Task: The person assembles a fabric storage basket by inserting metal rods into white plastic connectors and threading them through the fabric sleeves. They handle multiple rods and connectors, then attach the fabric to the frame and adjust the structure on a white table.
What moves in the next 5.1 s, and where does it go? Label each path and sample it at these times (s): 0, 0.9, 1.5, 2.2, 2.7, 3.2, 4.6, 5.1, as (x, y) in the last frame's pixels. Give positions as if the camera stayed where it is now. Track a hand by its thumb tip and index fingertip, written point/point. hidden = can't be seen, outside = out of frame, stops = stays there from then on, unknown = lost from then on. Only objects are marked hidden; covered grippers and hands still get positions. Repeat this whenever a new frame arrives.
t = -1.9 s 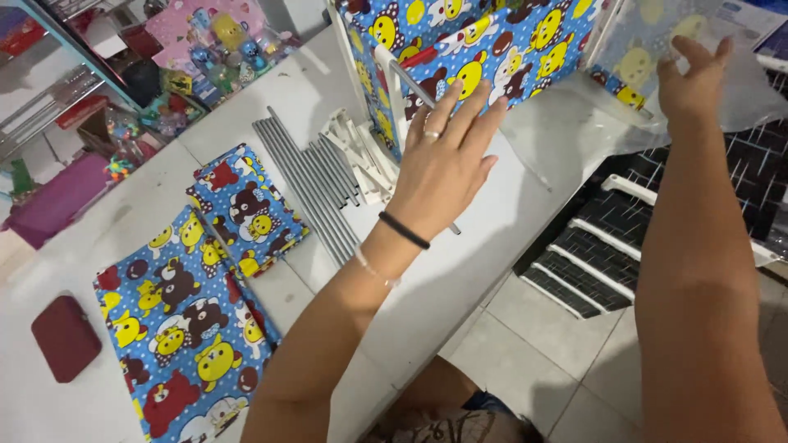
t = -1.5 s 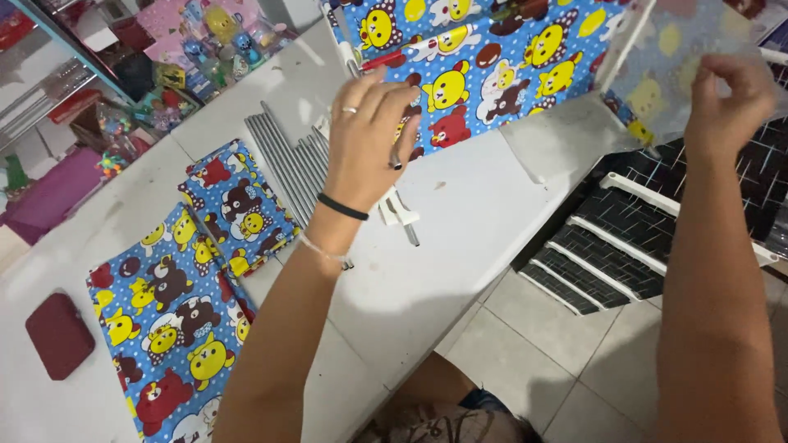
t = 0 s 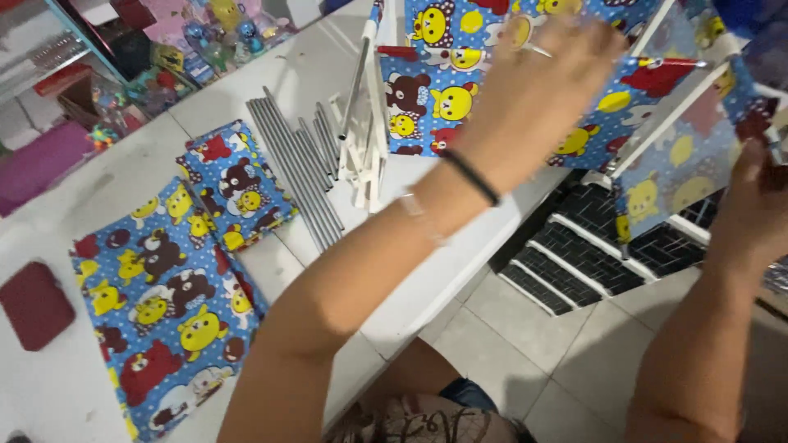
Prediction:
small blue bear-print fabric panel: (677, 166) (673, 173) (672, 182) (683, 187) (674, 220) (575, 301) (237, 188) (190, 208)
fabric basket frame section with protruding metal rods: (474, 105) (497, 102) (494, 101) (496, 99) (486, 88) hidden (399, 99) (450, 77)
fabric basket side section with white connectors: (462, 22) (521, 8) (522, 9) (529, 16) (524, 12) hidden (386, 29) (420, 5)
left hand: (577, 83)/(601, 40) (701, 77)/(729, 69) (712, 69)/(730, 71) (705, 66)/(736, 52) (692, 59)/(720, 45) unknown
right hand: (754, 145)/(747, 157) (732, 163)/(725, 204) (727, 191)/(724, 222) (619, 249)/(640, 290) (654, 238)/(665, 284) (572, 343)/(584, 348) (409, 228)/(401, 218) (336, 11)/(378, 28)

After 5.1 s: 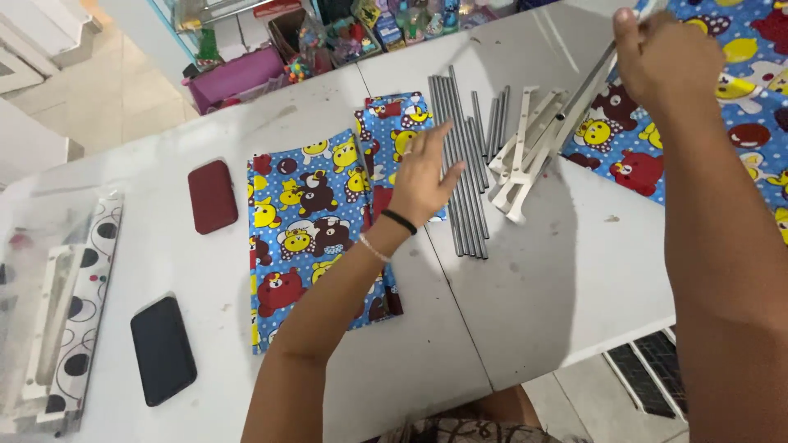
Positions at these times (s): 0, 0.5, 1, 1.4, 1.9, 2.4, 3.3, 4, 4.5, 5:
fabric basket frame section with protruding metal rods: (726, 123) (664, 135) (647, 174) (467, 283) (323, 310) (357, 277) (357, 277) (360, 281) (371, 264) (413, 256)
fabric basket side section with white connectors: (745, 31) (733, 19) (542, 149) (262, 259) (195, 334) (204, 324) (204, 324) (207, 319) (184, 302) (247, 295)
left hand: (465, 161)/(449, 120) (480, 198)/(473, 151) (468, 243)/(456, 186) (378, 430)/(324, 387) outside outside outside outside outside outside/(286, 423)
right hand: (621, 13)/(649, 42) (681, 75)/(661, 43) (648, 140)/(633, 104) (494, 315)/(480, 326) (423, 345)/(399, 368) unknown

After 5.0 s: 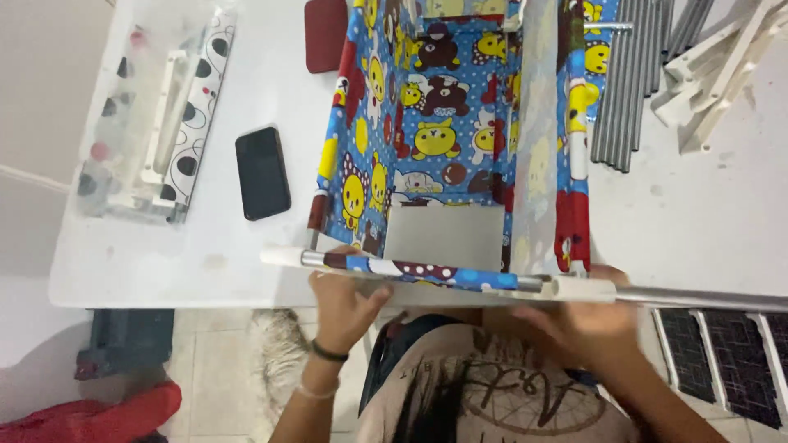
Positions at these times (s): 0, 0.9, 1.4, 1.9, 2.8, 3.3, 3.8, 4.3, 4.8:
fabric basket frame section with protruding metal rods: (548, 141) (559, 125) (597, 126) (558, 97) (512, 116) (458, 3) (501, 50) (530, 73) (491, 110)
fabric basket side section with white connectors: (359, 135) (353, 119) (278, 99) (335, 113) (242, 83) outside (240, 107) (237, 120) (175, 135)
left hand: (385, 288)/(371, 268) (390, 277)/(378, 279) (310, 268)/(313, 297) (313, 252)/(336, 237) (139, 85)/(71, 7) (155, 117)/(57, 66) (246, 109)/(237, 121) (348, 208)/(341, 196) (434, 401)/(445, 374)
right hand: (518, 313)/(562, 277) (503, 286)/(542, 302) (567, 288)/(596, 302) (564, 264)/(605, 290) (561, 205)/(561, 177) outside unknown

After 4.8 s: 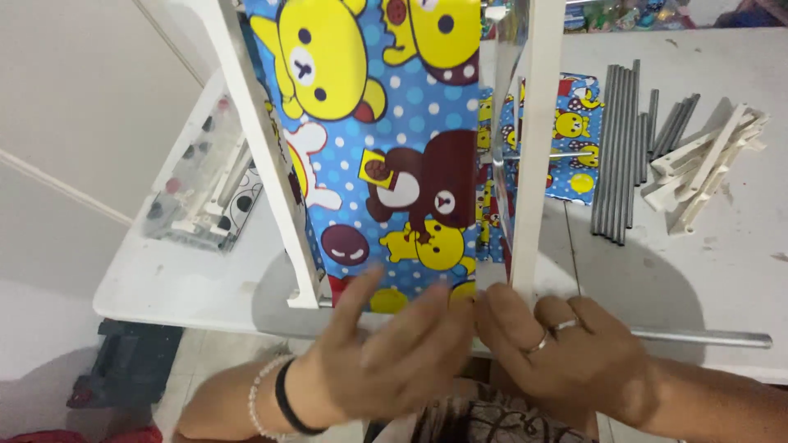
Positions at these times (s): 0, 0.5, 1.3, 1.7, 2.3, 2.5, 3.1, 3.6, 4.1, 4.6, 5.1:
fabric basket frame section with protruding metal rods: (507, 166) (521, 185) (516, 162) (519, 149) (522, 167) (519, 172) (511, 175) (535, 170) (523, 177) (492, 139) (501, 121)
fabric basket side section with white connectors: (289, 160) (296, 184) (280, 190) (282, 186) (283, 194) (280, 198) (275, 202) (310, 175) (294, 201) (341, 92) (360, 95)
left hand: (460, 354)/(469, 334) (490, 327)/(490, 296) (468, 339)/(471, 330) (488, 357)/(496, 314) (479, 361)/(471, 349) (482, 363)/(467, 351) (473, 363)/(470, 344) (343, 299)/(334, 273) (354, 299)/(373, 307) (369, 273)/(368, 277) (477, 302)/(487, 291)
right hand: (483, 320)/(482, 303) (495, 353)/(503, 338) (503, 372)/(500, 348) (515, 351)/(502, 328) (505, 376)/(510, 350) (502, 386)/(505, 361) (506, 385)/(510, 366) (532, 349)/(537, 323) (504, 337)/(529, 329) (510, 270)/(504, 269) (504, 306)/(484, 279)

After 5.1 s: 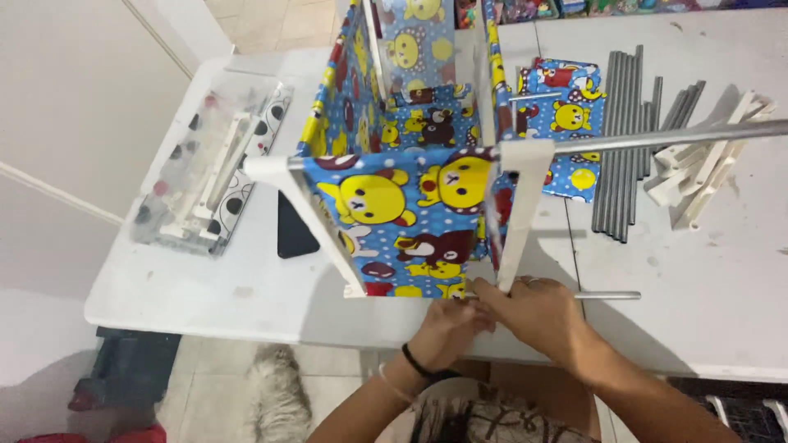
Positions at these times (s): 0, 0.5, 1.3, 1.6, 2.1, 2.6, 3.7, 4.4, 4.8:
fabric basket frame section with protruding metal rods: (495, 123) (502, 122) (503, 159) (502, 154) (504, 162) (505, 170) (516, 156) (609, 145) (587, 153)
fabric basket side section with white connectors: (345, 98) (355, 115) (374, 154) (372, 173) (371, 175) (370, 178) (384, 147) (317, 131) (323, 154)
left hand: (473, 308)/(484, 296) (310, 296)/(386, 245) (427, 316)/(416, 247) (511, 286)/(511, 279) (493, 293)/(488, 303) (475, 297)/(475, 313) (412, 311)/(390, 298) (360, 328)/(330, 331) (360, 311)/(344, 310)
right hand: (501, 310)/(481, 283) (487, 319)/(503, 309) (549, 402)/(516, 350) (537, 281)/(545, 256) (535, 301)/(559, 300) (536, 314)/(550, 298) (563, 304)/(577, 291) (699, 276)/(722, 284) (627, 301)/(650, 248)

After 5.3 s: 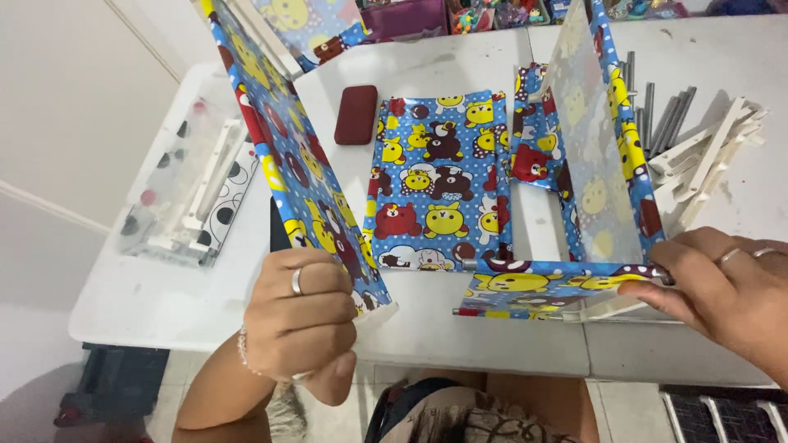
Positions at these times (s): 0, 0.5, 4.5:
small blue bear-print fabric panel: (533, 129) (533, 129) (566, 125)
fabric basket frame section with protruding metal rods: (597, 154) (601, 157) outside
fabric basket side section with white connectors: (295, 160) (322, 176) (252, 182)
left hand: (347, 352)/(336, 340) (327, 337)/(330, 331) (553, 78)/(535, 92)
right hand: (627, 297)/(663, 251) (649, 303)/(685, 244) unknown

